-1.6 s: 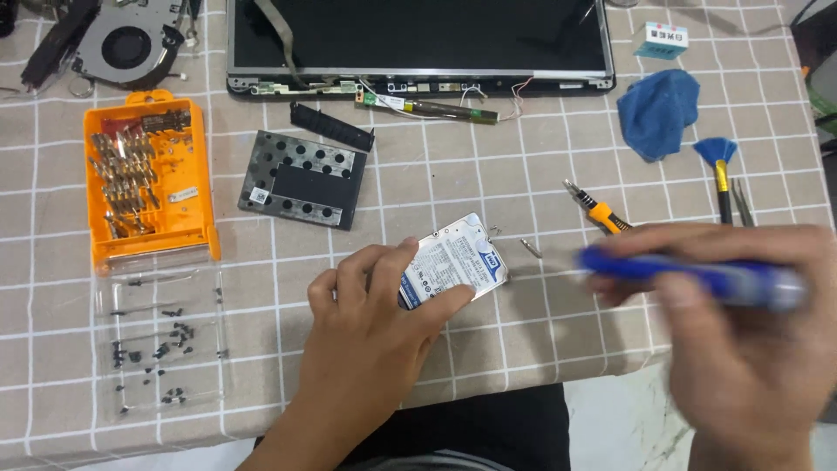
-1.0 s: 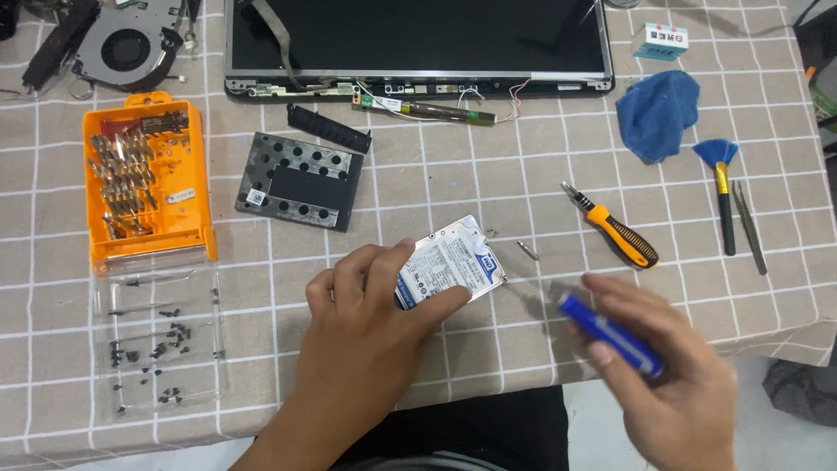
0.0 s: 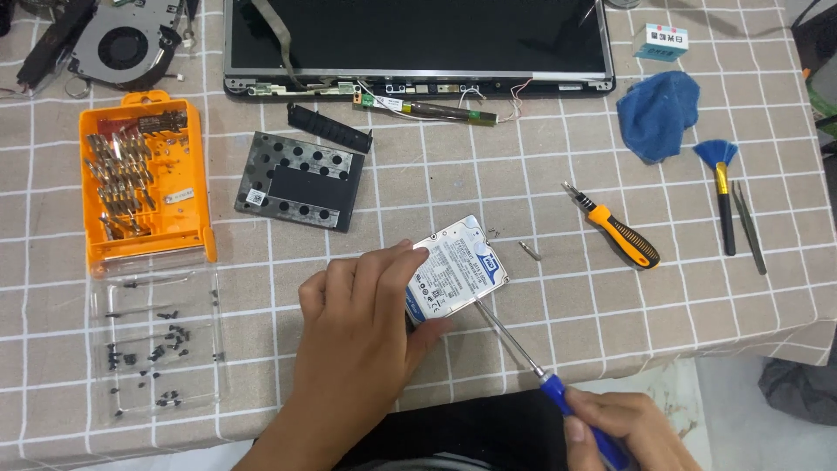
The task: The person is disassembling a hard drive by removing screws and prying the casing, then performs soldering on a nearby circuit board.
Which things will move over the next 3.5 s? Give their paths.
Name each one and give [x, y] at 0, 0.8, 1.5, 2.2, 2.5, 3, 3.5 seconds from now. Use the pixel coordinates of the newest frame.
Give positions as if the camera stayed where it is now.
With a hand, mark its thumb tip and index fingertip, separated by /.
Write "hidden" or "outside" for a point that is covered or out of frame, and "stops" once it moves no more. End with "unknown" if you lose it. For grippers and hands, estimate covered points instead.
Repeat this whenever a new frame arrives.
2.5-inch hard drive with white label: [447, 272] [444, 272] [437, 280] [516, 466] outside outside [559, 428]
blue-handled screwdriver: [555, 387] [569, 376] [584, 275] [609, 292] stops
left hand: [451, 318]/[418, 257] [445, 313]/[409, 257] [444, 334]/[393, 254] [451, 468]/[460, 411] outside outside outside
right hand: [568, 409]/[566, 397] [588, 394]/[583, 384] [596, 305]/[597, 280] outside/[530, 423] outside/[568, 439] outside outside

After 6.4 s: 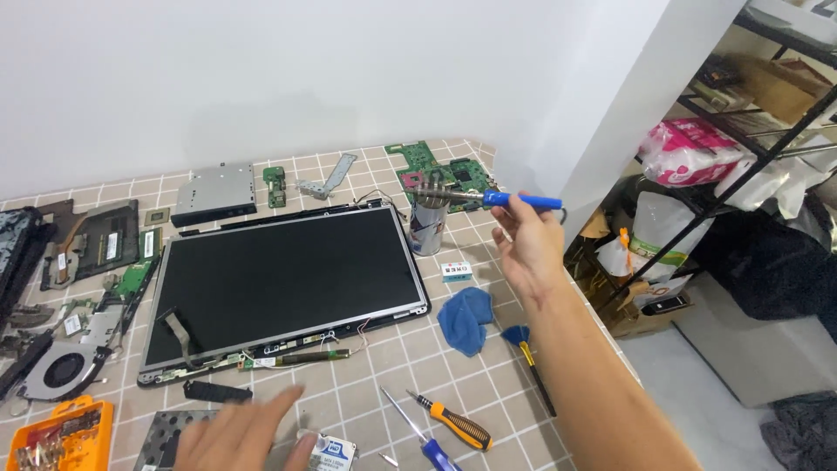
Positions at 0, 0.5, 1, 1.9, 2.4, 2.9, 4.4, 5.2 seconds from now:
2.5-inch hard drive with white label: [327, 458] [327, 458] outside [286, 455] stops
blue soldering iron: [497, 199] [537, 189] [560, 203] [418, 338] [417, 342] [420, 352] [423, 352] [424, 343]
left hand: [319, 425]/[311, 373] [389, 279]/[378, 249] outside/[349, 410] outside/[306, 415] stops
right hand: [512, 191]/[519, 195] [561, 185]/[569, 189] [582, 198]/[595, 213] [401, 311]/[414, 300] [405, 315]/[416, 304] [412, 327]/[424, 312] [416, 325]/[429, 317] [413, 311]/[425, 308]

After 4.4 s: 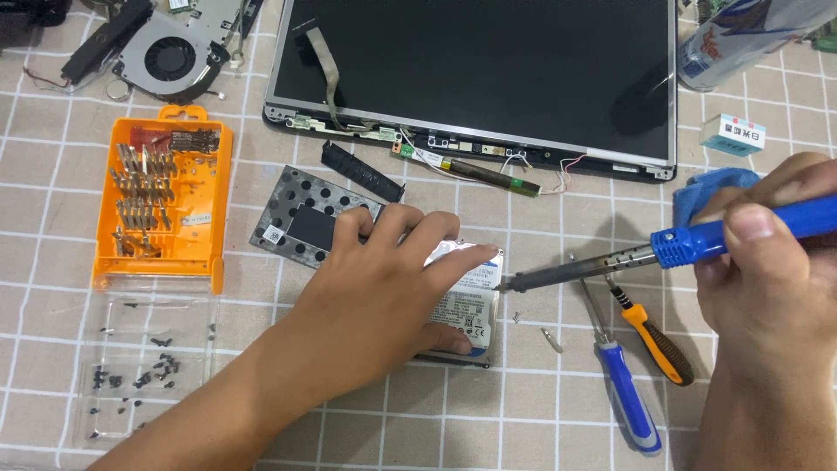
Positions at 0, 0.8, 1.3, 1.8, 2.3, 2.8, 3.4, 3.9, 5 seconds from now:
left hand: [462, 346]/[483, 251] [463, 346]/[484, 250] [461, 345]/[483, 250] [463, 348]/[474, 227] [466, 358]/[455, 192] [464, 353]/[454, 218] [463, 354]/[456, 222] stops
right hand: [737, 210]/[766, 205] [735, 182]/[760, 184] [735, 190]/[761, 189] [733, 206]/[763, 200] [733, 202]/[761, 201] [735, 202]/[766, 198] [737, 210]/[775, 200] [734, 203]/[768, 196] [736, 198]/[772, 193]

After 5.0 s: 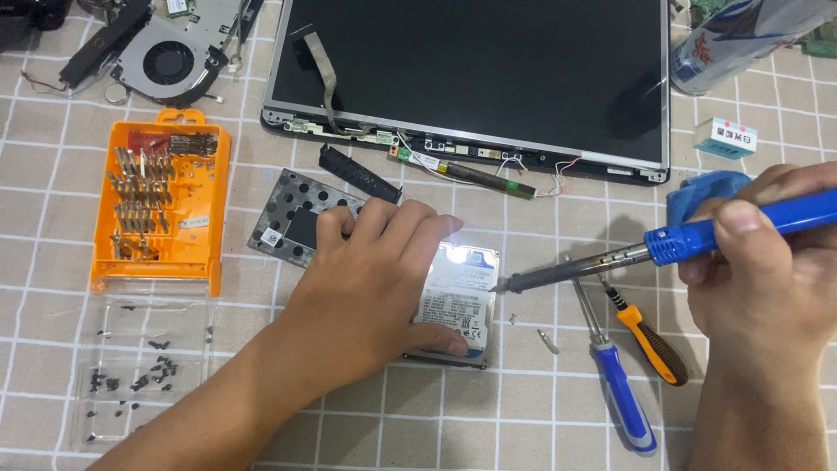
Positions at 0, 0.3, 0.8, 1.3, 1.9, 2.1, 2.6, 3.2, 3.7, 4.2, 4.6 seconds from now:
2.5-inch hard drive with white label: [455, 305] [455, 305] [455, 305] [456, 304] [457, 305] [457, 305] [456, 305] [457, 304] [454, 304] [462, 317] [473, 322]
blue soldering iron: [672, 243] [674, 244] [677, 241] [681, 243] [676, 254] [671, 257] [676, 253] [683, 250] [730, 225] outside outside
left hand: [461, 355]/[453, 230] [460, 354]/[453, 232] [463, 355]/[453, 234] [460, 354]/[454, 234] [460, 355]/[452, 234] [461, 356]/[453, 234] [459, 356]/[453, 237] [462, 354]/[452, 237] [459, 354]/[446, 252] [464, 360]/[471, 301] [486, 394]/[500, 298]
right hand: [728, 201]/[762, 196] [730, 200]/[763, 197] [733, 204]/[771, 197] [735, 205]/[775, 196] [735, 221]/[772, 213] [730, 217]/[767, 209] [732, 215]/[769, 212] [740, 213]/[779, 203] [787, 190]/[820, 182] outside outside

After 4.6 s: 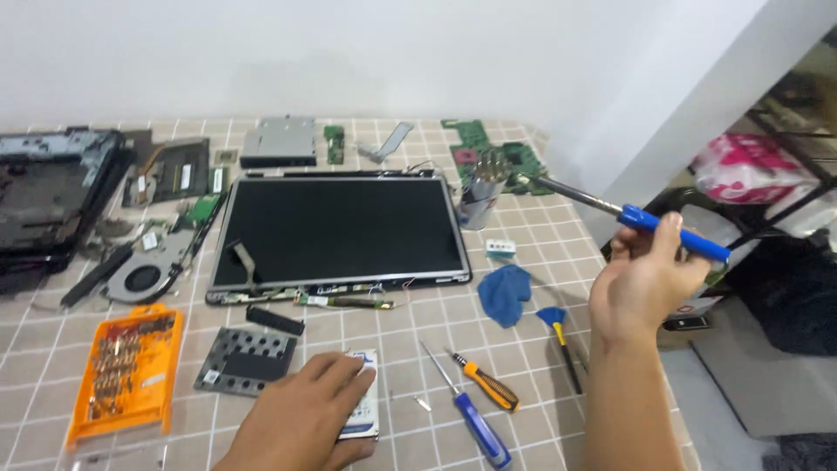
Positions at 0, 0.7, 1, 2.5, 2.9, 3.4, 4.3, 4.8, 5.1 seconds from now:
2.5-inch hard drive with white label: [356, 395] [354, 391] [357, 391] [367, 390] [364, 391] [361, 391] [372, 392] [372, 362] [372, 362]
blue-handled screwdriver: [463, 400] [463, 400] [463, 400] [463, 400] [463, 400] [463, 400] [559, 347] [622, 148] [617, 127]
blue soldering iron: [633, 217] [582, 157] [564, 153] [541, 144] [538, 145] [543, 146] [543, 146] [543, 146] [546, 140]
left hand: [371, 445]/[373, 375] [377, 437]/[369, 369] [376, 437]/[373, 379] [379, 438]/[369, 361] [365, 417]/[367, 379] [370, 433]/[354, 391] [368, 419]/[367, 365] [405, 356]/[403, 311] [461, 229]/[447, 175]
right hand: [672, 216]/[676, 231] [614, 138]/[626, 151] [590, 141]/[605, 138] [538, 131]/[544, 133] [535, 144]/[544, 145] [486, 310]/[497, 300] [535, 342]/[529, 367] [589, 125]/[590, 140] [569, 108]/[590, 128]

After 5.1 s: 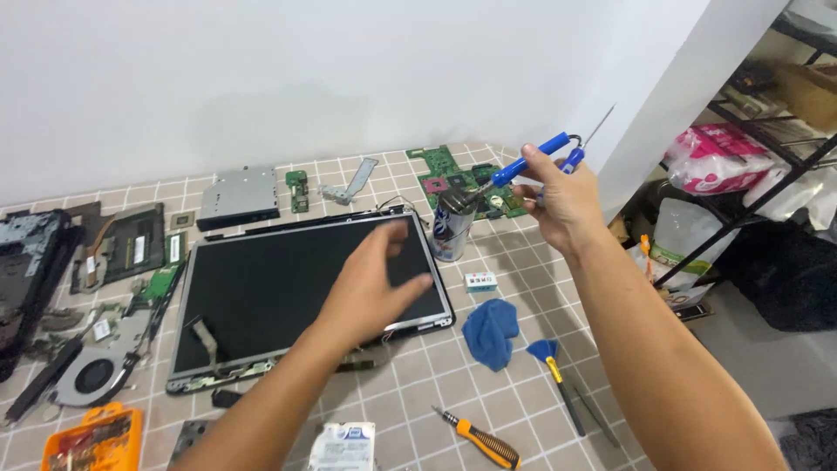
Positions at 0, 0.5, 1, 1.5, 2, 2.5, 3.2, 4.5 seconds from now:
blue-handled screwdriver: [575, 157] [585, 137] [567, 194] [557, 204] [579, 187] [557, 204] [546, 199] [541, 200]
blue soldering iron: [506, 174] [516, 173] [536, 189] [530, 190] [531, 191] [520, 196] [502, 199] [495, 192]
left hand: [426, 289]/[404, 231] [464, 237]/[425, 191] [462, 243]/[425, 193] [474, 214]/[443, 173] [485, 229]/[442, 155] [464, 216]/[452, 177] [466, 221]/[453, 182] [466, 216]/[462, 174]
right hand: [523, 146]/[548, 161] [532, 151]/[553, 150] [556, 175]/[565, 183] [549, 178]/[555, 194] [554, 175]/[558, 188] [543, 187]/[537, 195] [525, 193]/[513, 195] [506, 188]/[520, 197]

